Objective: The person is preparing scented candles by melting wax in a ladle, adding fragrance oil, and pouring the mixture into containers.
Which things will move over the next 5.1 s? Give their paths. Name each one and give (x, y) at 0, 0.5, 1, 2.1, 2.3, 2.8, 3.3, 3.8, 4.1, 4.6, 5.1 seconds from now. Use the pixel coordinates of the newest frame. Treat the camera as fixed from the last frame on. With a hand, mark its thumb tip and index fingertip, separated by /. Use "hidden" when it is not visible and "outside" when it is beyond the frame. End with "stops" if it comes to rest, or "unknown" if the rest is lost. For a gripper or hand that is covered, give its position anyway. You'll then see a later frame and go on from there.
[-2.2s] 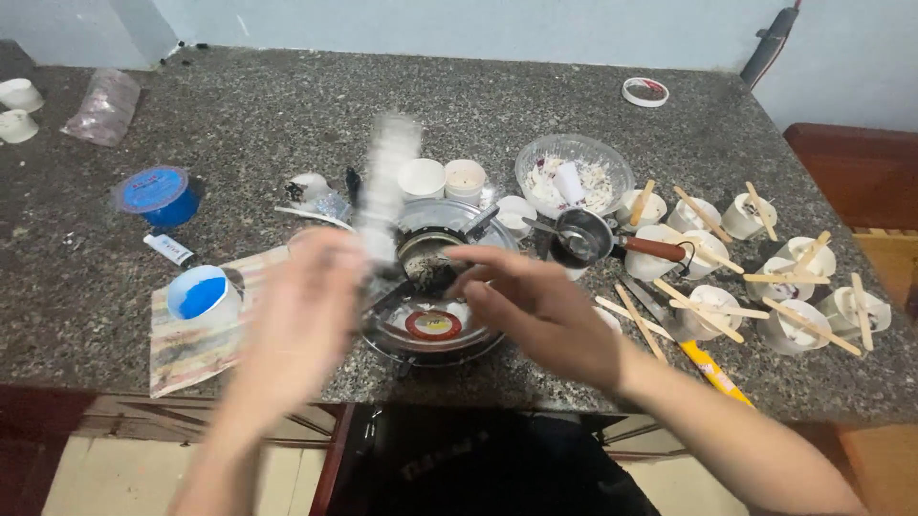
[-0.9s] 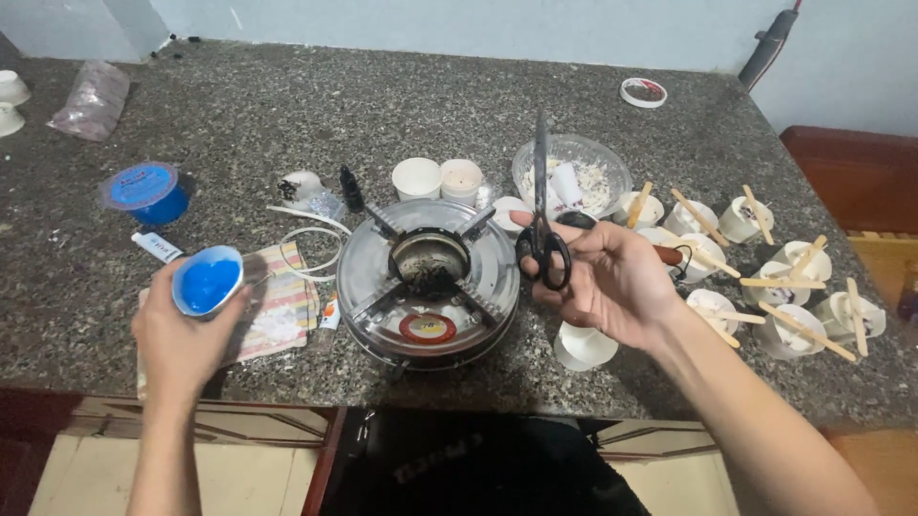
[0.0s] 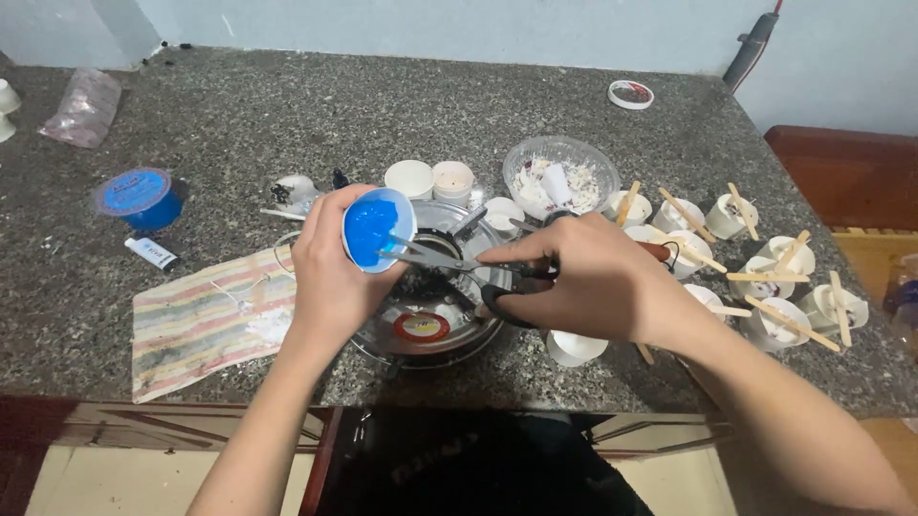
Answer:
black-handled scissors: (473, 268) (475, 269) (464, 270) (471, 259) (467, 258) (465, 258) (462, 240) (509, 248) (505, 254) (514, 250) (512, 240)
paper cup of blue gel: (377, 229) (392, 233) (410, 238) (400, 237) (398, 238) (401, 236) (338, 235) (196, 285) stops
lighter with orange top: (323, 315) (323, 315) (323, 315) (323, 315) (323, 315) (323, 315) (323, 315) (323, 315) (323, 315) (275, 294) (340, 232)
small chunk of blue fuel gel: hidden hidden hidden hidden hidden (407, 238) (379, 203) (433, 219) (433, 227) (445, 223) (435, 203)
left hand: (401, 251)/(374, 196) (420, 255)/(389, 197) (429, 267)/(403, 199) (414, 264)/(392, 202) (411, 264)/(391, 203) (412, 266)/(393, 200) (374, 255)/(343, 203) (244, 286)/(177, 274) (316, 329)/(306, 311) (297, 314)/(287, 299) (350, 238)/(368, 241)
right hand: (492, 304)/(476, 261) (489, 300)/(464, 260) (498, 301)/(464, 269) (509, 286)/(485, 242) (509, 285)/(483, 242) (503, 247)/(470, 239) (499, 274)/(482, 224) (535, 282)/(520, 239) (539, 286)/(521, 248) (548, 283)/(529, 246) (545, 276)/(526, 233)

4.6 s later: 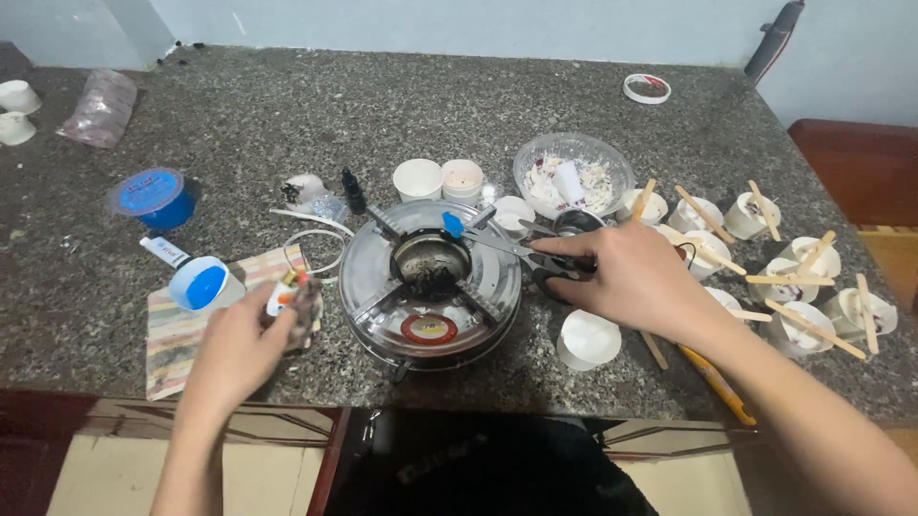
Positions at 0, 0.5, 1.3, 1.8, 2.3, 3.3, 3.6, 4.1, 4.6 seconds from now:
black-handled scissors: (524, 251) (522, 240) (513, 251) (494, 265) (552, 228) (393, 263) (337, 250) (32, 339) (94, 319)
lighter with orange top: (285, 292) (347, 232) (306, 235) (222, 258) (289, 274) outside stops
small chunk of blue fuel gel: (453, 224) (442, 204) (434, 221) (424, 280) (423, 290) hidden hidden hidden hidden
left hand: (307, 313)/(298, 297) (358, 238)/(377, 241) (287, 200)/(321, 282) (196, 210)/(237, 291) (295, 294)/(289, 289) (394, 297)/(426, 300) (268, 263)/(291, 251) (9, 329)/(23, 302) (28, 356)/(58, 347)
right hand: (559, 284)/(540, 246) (555, 278)/(536, 233) (541, 280)/(519, 242) (516, 282)/(504, 258) (558, 242)/(544, 197) (411, 363)/(425, 350) (435, 332)/(428, 309) (645, 230)/(637, 210) (624, 250)/(625, 243)

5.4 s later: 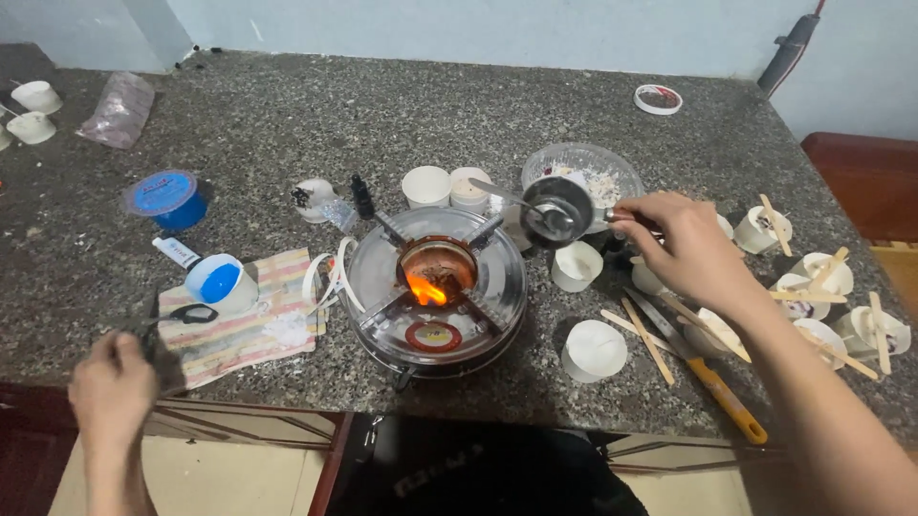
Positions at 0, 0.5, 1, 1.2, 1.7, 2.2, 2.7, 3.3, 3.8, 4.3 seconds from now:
metal ladle with wooden handle: (559, 211) (504, 237) (483, 249) (504, 242) (513, 261) (510, 267) (513, 265) (431, 262) stops
small metal spoon: (514, 199) (472, 227) (444, 242) (464, 242) (469, 256) (465, 259) (469, 256) (398, 261) (400, 247) (412, 261)
metal stove control lever: (402, 380) (402, 380) (419, 381) (420, 382) (428, 380) (450, 379) stops
left hand: (121, 335)/(133, 339) (388, 395)/(381, 386) (410, 393)/(400, 405) (415, 399)/(408, 400) (433, 387)/(414, 412) (463, 393)/(441, 426) (462, 393)/(437, 397) (371, 251)/(370, 241) (386, 227)/(397, 248) (403, 244)/(409, 261)
right hand: (615, 224)/(611, 213) (555, 250)/(549, 242) (532, 272)/(524, 248) (556, 262)/(551, 241) (565, 283)/(561, 266) (565, 290)/(557, 279) (564, 281)/(565, 297) (493, 274)/(488, 256) (493, 283)/(481, 265) (492, 271)/(482, 254)

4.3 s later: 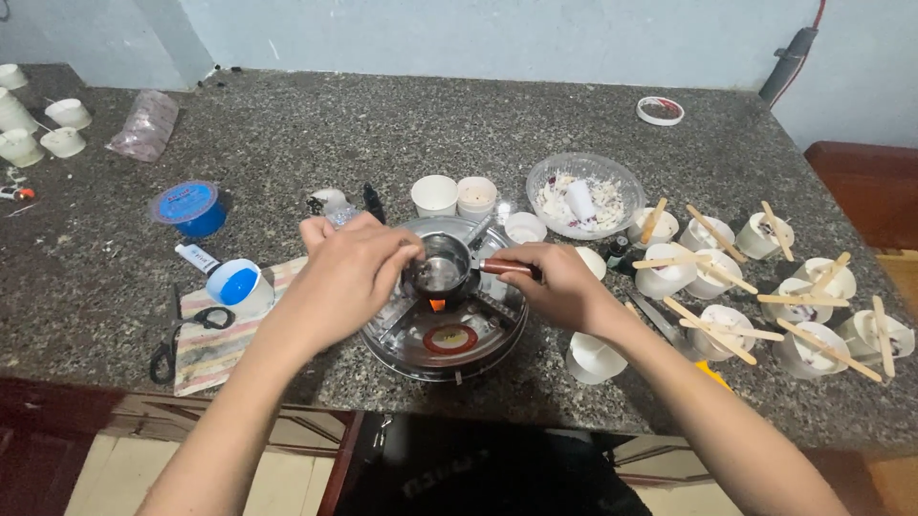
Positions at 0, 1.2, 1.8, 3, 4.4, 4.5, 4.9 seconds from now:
small metal spoon: (422, 262) (425, 250) (398, 246) (435, 265) (431, 235) (427, 234) (409, 229)
left hand: (413, 247)/(419, 263) (414, 243)/(404, 249) (379, 217)/(396, 249) (427, 248)/(434, 263) (417, 212)/(431, 231) (419, 212)/(428, 224) (388, 213)/(408, 222)

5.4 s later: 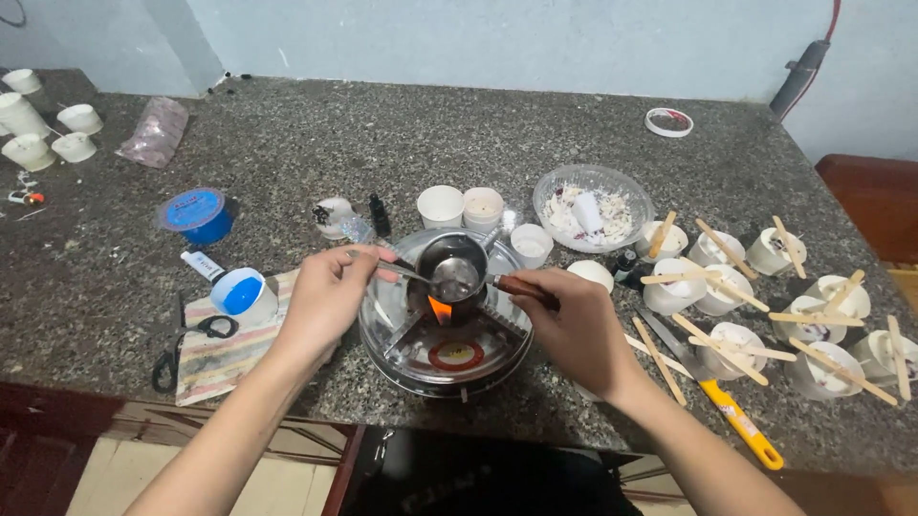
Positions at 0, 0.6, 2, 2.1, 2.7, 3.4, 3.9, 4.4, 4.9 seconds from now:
left hand: (373, 254)/(400, 272) (372, 243)/(395, 248) (374, 257)/(394, 263) (373, 256)/(397, 264) (352, 261)/(376, 258) (358, 254)/(387, 261) (360, 262)/(388, 265) (348, 258)/(374, 257) (357, 261)/(382, 268)

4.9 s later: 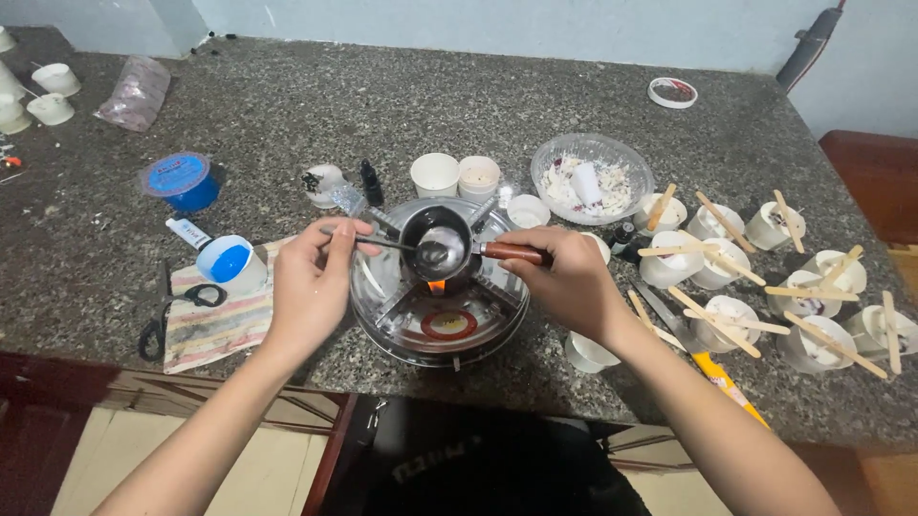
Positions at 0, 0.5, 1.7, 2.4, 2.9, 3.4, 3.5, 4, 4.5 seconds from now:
small metal spoon: (386, 242) (383, 237) (413, 253) (414, 236) (420, 229) (421, 240) (422, 246) (424, 222) (429, 224)
left hand: (346, 226)/(373, 234) (349, 216)/(376, 229) (386, 231)/(404, 247) (380, 211)/(400, 226) (395, 205)/(409, 219) (409, 217)/(413, 237) (413, 220)/(414, 245) (425, 200)/(421, 223) (428, 197)/(424, 218)

